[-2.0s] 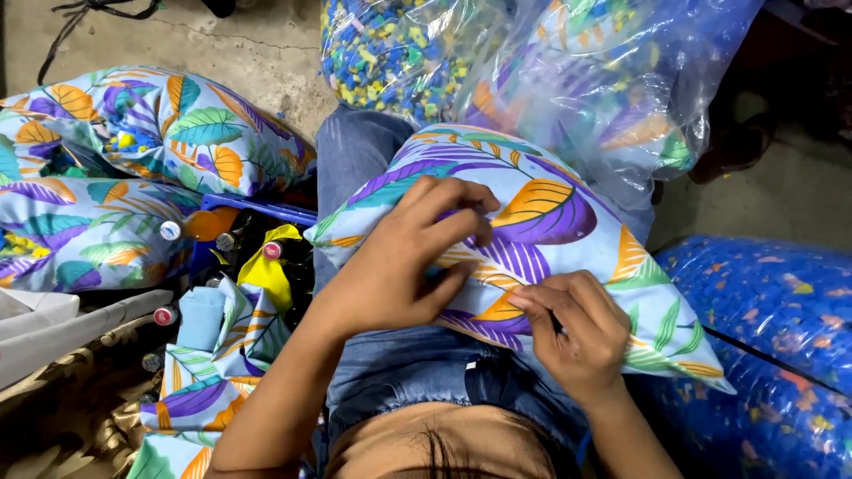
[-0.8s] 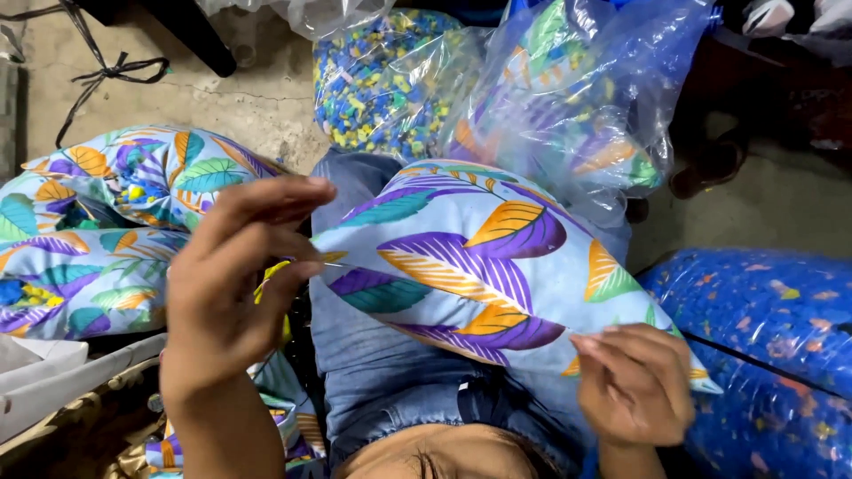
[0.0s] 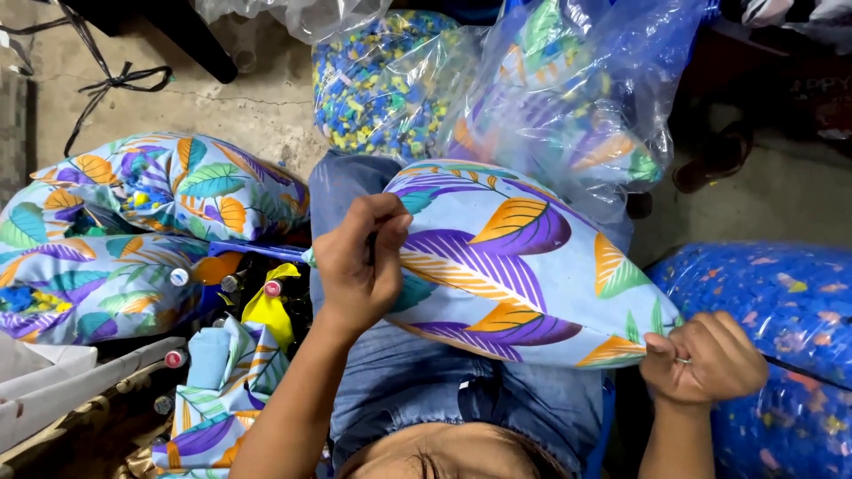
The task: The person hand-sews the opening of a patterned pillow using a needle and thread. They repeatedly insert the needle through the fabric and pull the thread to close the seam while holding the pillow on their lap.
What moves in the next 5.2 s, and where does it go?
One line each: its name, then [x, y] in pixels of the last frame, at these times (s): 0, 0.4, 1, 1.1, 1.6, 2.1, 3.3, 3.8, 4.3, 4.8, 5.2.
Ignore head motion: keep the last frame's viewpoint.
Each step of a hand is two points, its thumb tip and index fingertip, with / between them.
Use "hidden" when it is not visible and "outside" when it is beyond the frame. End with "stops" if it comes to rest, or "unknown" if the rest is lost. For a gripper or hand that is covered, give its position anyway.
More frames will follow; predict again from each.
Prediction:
leaf-patterned blue pillow: [493, 263] [487, 262] [473, 260] [473, 260] [473, 260] [470, 258] [461, 257] [450, 259] stops
sewing needle with thread: hidden hidden hidden hidden [541, 314] [490, 296] [476, 295] [470, 297] [460, 304] [459, 304] hidden
left hand: [397, 216]/[399, 217] [380, 210]/[385, 213] [480, 382]/[529, 413] [496, 386]/[532, 398] [446, 245]/[444, 214] [422, 228]/[421, 199] [404, 223]/[406, 192] [399, 225]/[403, 197] [398, 228]/[401, 201] [403, 229]/[403, 203] [407, 255]/[415, 233]
right hand: [652, 331]/[675, 358] [668, 314]/[674, 349] [511, 402]/[511, 384] [522, 391]/[523, 374] [564, 310]/[564, 305] [518, 300]/[501, 293] [499, 295]/[483, 293] [492, 298]/[476, 294] [475, 299]/[470, 301] [477, 301]/[471, 306] [464, 292]/[456, 301]

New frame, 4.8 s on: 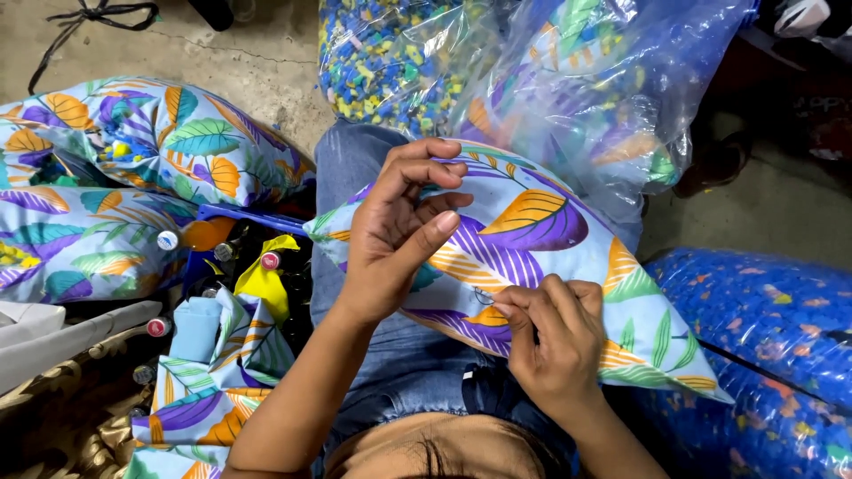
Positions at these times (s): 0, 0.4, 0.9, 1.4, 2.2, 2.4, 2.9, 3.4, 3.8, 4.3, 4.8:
leaf-patterned blue pillow: [510, 258] [520, 257] [549, 265] [534, 266] [546, 260] [568, 265] [528, 261] [534, 253] [532, 249] [524, 247] [512, 247]
sewing needle with thread: [489, 298] hidden hidden hidden hidden hidden [531, 318] [550, 291] [514, 281] [508, 279] [495, 281]
left hand: [451, 214]/[454, 186] [460, 245]/[466, 220] [432, 267]/[457, 270] [401, 196]/[399, 195] [419, 271]/[425, 284] [536, 458]/[569, 434] [464, 296]/[484, 290] [479, 275]/[481, 275] [469, 278]/[462, 266] [451, 256]/[446, 256] [444, 259]/[446, 258]
right hand: [509, 297]/[500, 300] [500, 286]/[486, 295] [513, 299]/[518, 300] [673, 338]/[679, 361] [685, 309]/[701, 356] [564, 380]/[551, 363] [549, 328]/[545, 311] [561, 298]/[563, 285] [526, 285]/[525, 279] [519, 283]/[520, 279] [507, 284]/[507, 280]

